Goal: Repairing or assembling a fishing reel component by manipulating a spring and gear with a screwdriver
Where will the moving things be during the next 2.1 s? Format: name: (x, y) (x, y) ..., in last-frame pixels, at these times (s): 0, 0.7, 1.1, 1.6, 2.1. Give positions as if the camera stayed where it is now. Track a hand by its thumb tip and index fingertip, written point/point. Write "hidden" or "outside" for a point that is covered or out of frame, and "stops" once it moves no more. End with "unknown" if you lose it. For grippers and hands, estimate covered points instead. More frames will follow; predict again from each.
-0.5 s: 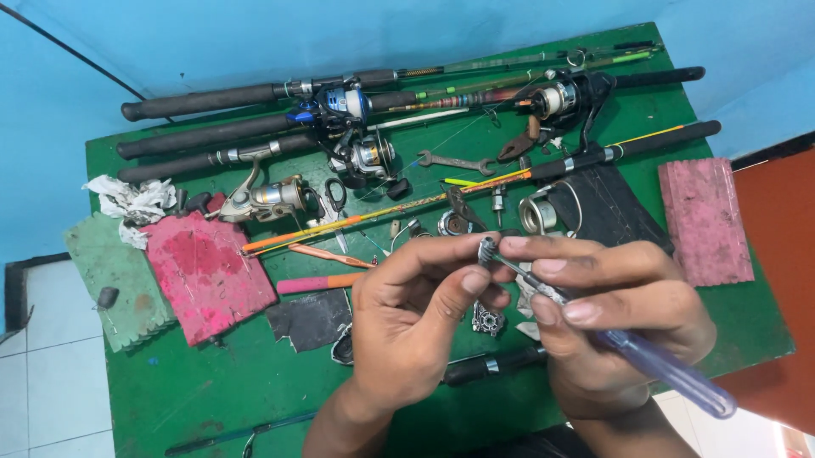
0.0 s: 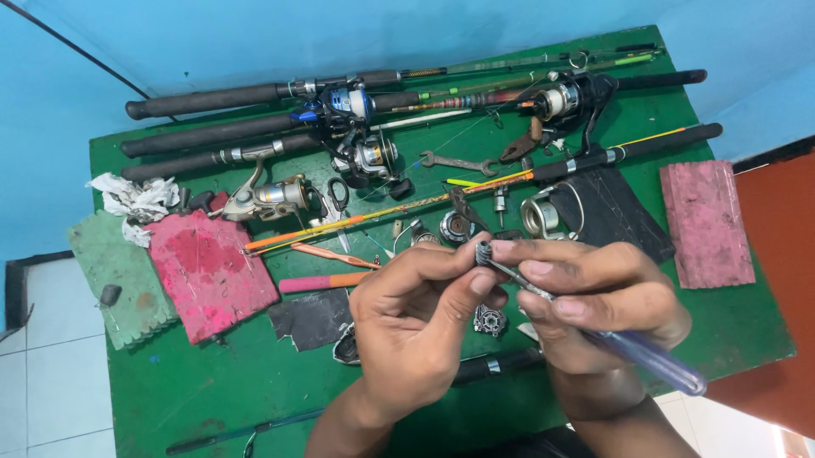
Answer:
small metal pinion gear: (484, 253) (483, 252) (483, 249) (483, 271) (492, 277)
screwdriver with translucent blue handle: (599, 328) (588, 334) (576, 335) (620, 352) (606, 351)
left hand: (487, 278)/(483, 263) (489, 271)/(481, 258) (487, 264)/(478, 262) (484, 297)/(478, 278) (487, 304)/(489, 287)
right hand: (518, 306)/(565, 312) (511, 318)/(549, 314) (513, 318)/(543, 317) (568, 320)/(614, 327) (543, 330)/(585, 332)

